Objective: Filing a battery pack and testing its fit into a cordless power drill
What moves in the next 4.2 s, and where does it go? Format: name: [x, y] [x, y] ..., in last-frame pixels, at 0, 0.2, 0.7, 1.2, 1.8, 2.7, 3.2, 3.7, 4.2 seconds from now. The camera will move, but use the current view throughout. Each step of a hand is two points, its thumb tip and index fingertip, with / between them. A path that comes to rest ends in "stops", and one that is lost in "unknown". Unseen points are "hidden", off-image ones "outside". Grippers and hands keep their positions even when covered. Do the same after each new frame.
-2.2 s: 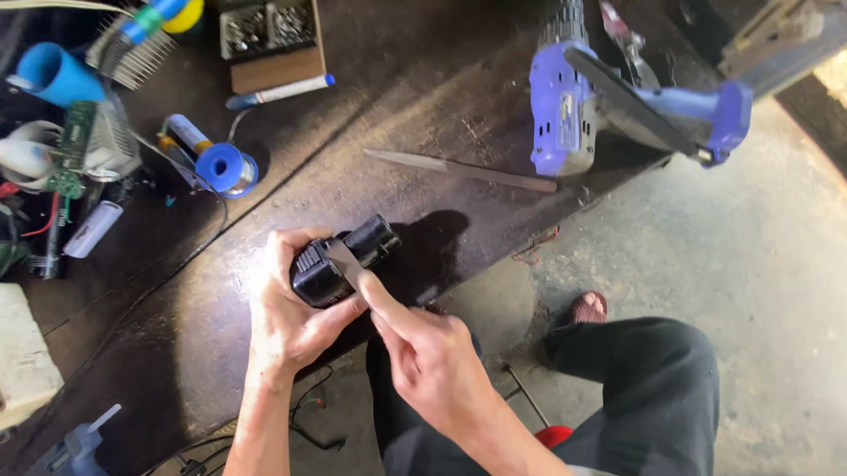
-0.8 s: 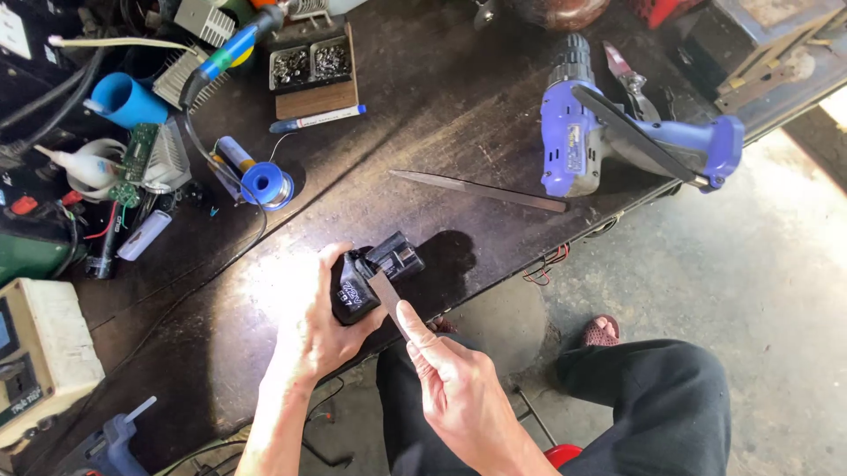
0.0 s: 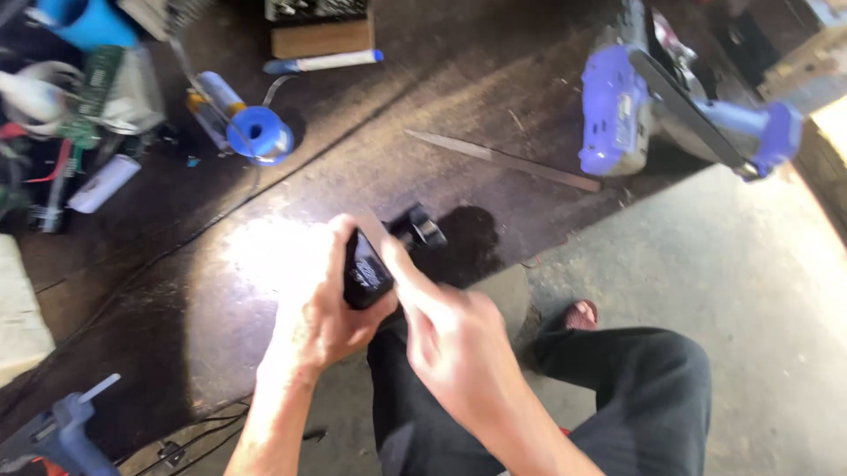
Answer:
black battery pack: [381, 257] [386, 257] [386, 250] [381, 253] [379, 252] [377, 256] [396, 258] [371, 236] [375, 239]
flat metal file with square tip: [384, 246] [406, 281] [382, 237] [487, 214] [399, 276] [378, 257] [408, 237] [520, 326] [519, 363]
left hand: [400, 284]/[364, 220] [396, 286]/[370, 229] [390, 281]/[361, 223] [397, 278]/[360, 223] [387, 280]/[361, 223] [391, 282]/[357, 223] [380, 272]/[362, 223] [400, 272]/[340, 212] [400, 271]/[366, 227]
right hand: [417, 306]/[396, 250] [426, 326]/[409, 273] [411, 301]/[394, 250] [488, 264]/[485, 204] [430, 322]/[410, 275] [415, 303]/[386, 253] [432, 288]/[412, 237] [532, 363]/[526, 317] [535, 390]/[532, 359]

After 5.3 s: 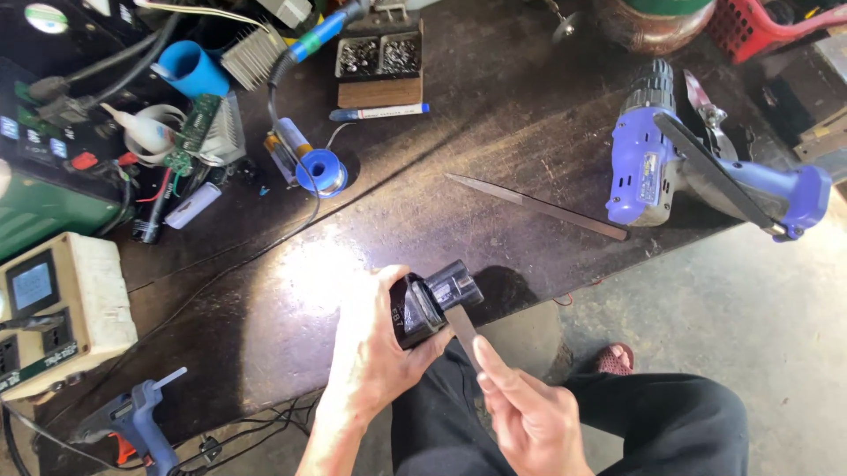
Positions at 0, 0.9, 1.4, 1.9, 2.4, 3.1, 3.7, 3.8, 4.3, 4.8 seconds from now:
flat metal file with square tip: [467, 338] [424, 293] [441, 318] [478, 287] [445, 335] [446, 279] [452, 327] [450, 324] [419, 257] [413, 252]
left hand: [448, 330]/[410, 275] [447, 324]/[414, 274] [437, 326]/[410, 266] [441, 321]/[410, 268] [437, 327]/[415, 268] [447, 330]/[419, 276] [440, 331]/[422, 271] [441, 333]/[421, 270] [436, 306]/[408, 263] [429, 306]/[410, 269]
right hand: [490, 381]/[485, 347] [450, 338]/[445, 302] [460, 348]/[453, 313] [488, 334]/[492, 292] [470, 356]/[459, 331] [453, 304]/[449, 264] [471, 356]/[467, 330] [468, 355]/[467, 328] [442, 299]/[432, 259] [438, 297]/[424, 257]

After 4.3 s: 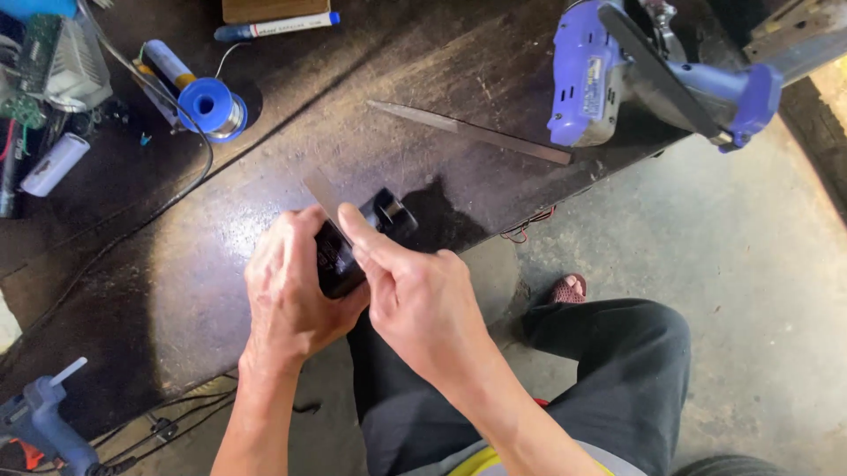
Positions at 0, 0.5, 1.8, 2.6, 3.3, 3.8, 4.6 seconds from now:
flat metal file with square tip: [332, 209] [326, 204] [429, 252] [368, 256] [436, 264] [358, 243] [394, 282]
left hand: [367, 263]/[327, 217] [359, 264]/[330, 225] [381, 280]/[337, 216] [381, 288]/[341, 210] [381, 276]/[337, 205] [378, 277]/[342, 214] [384, 286]/[339, 227]
right hand: [366, 255]/[349, 210] [361, 253]/[340, 209] [442, 295]/[441, 256] [399, 298]/[389, 265] [447, 309]/[452, 270] [390, 286]/[380, 249] [416, 324]/[412, 285]

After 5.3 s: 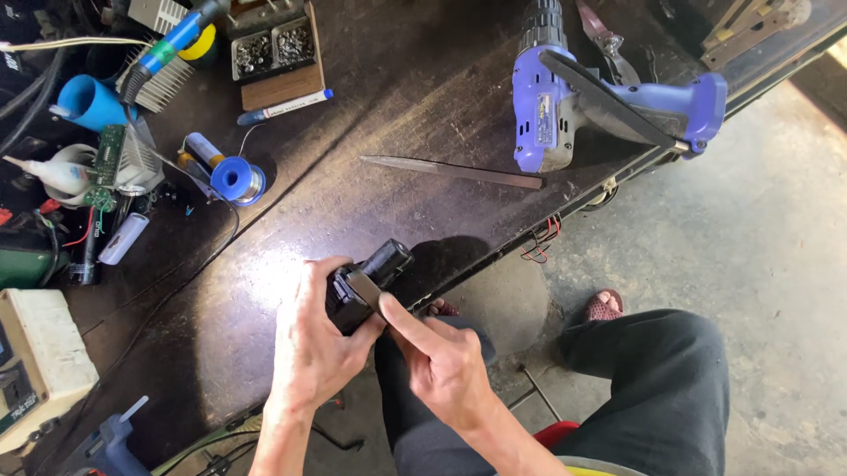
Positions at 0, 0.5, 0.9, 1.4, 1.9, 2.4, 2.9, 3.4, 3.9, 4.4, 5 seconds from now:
black battery pack: [363, 286] [350, 273] [342, 262] [344, 265] [340, 274] [399, 376] [438, 426] [449, 435] [435, 414] [323, 281] [336, 274]
flat metal file with square tip: [371, 295] [364, 288] [369, 288] [325, 253] [520, 351] [457, 341] [508, 415] [532, 431] [503, 441] [487, 331] [372, 297]
left hand: [379, 312]/[352, 267] [372, 312]/[341, 261] [368, 304]/[339, 253] [369, 296]/[339, 272] [375, 308]/[339, 261] [416, 407]/[372, 360] [469, 458]/[430, 403] outside/[447, 405] [452, 464]/[432, 377] [338, 321]/[309, 259] [359, 310]/[330, 258]
right hand: [409, 329]/[391, 299] [397, 329]/[382, 299] [408, 331]/[383, 299] [363, 296]/[345, 262] [511, 379]/[533, 338] [378, 408]/[439, 326] [466, 437]/[460, 407] [489, 446]/[480, 388] [454, 452]/[456, 423] [484, 365]/[488, 327] [395, 332]/[384, 292]

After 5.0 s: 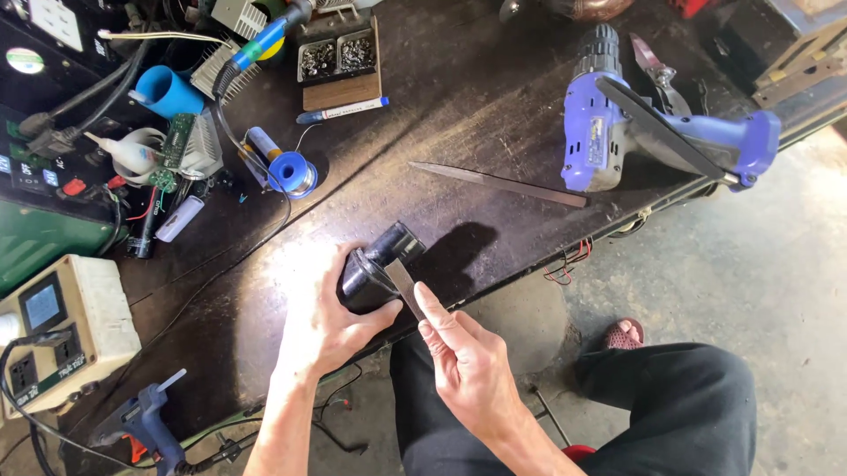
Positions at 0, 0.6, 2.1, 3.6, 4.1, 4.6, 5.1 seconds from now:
black battery pack: [376, 268] [382, 269] [382, 268] [383, 277] [383, 275] [392, 284] [388, 276]
flat metal file with square tip: [409, 294] [373, 261] [385, 269] [408, 250] [401, 293] [382, 272] [364, 243]
left hand: [395, 305]/[371, 252] [403, 295]/[376, 269] [402, 300]/[377, 256] stops
right hand: [427, 330]/[422, 290] [404, 301]/[387, 261] [411, 306]/[397, 272] [421, 291]/[413, 249] [419, 331]/[416, 296] [406, 312]/[393, 273] [388, 287]/[377, 247]

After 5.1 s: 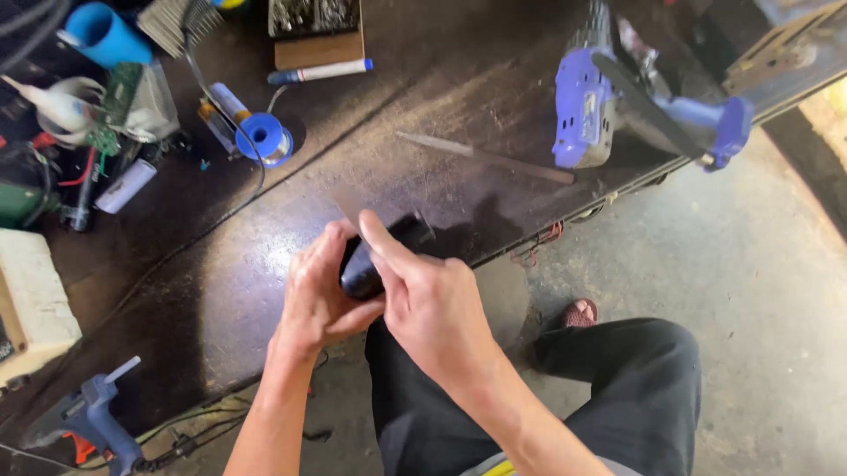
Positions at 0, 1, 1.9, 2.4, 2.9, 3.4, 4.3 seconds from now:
flat metal file with square tip: [357, 219] [424, 271] [385, 241] [387, 236] [443, 252] [383, 230] [413, 220]
right hand: [382, 267]/[372, 225] [440, 310]/[440, 272] [415, 287]/[402, 247] [411, 276]/[399, 236] [453, 297]/[457, 255] [414, 281]/[406, 244] [429, 267]/[428, 224]

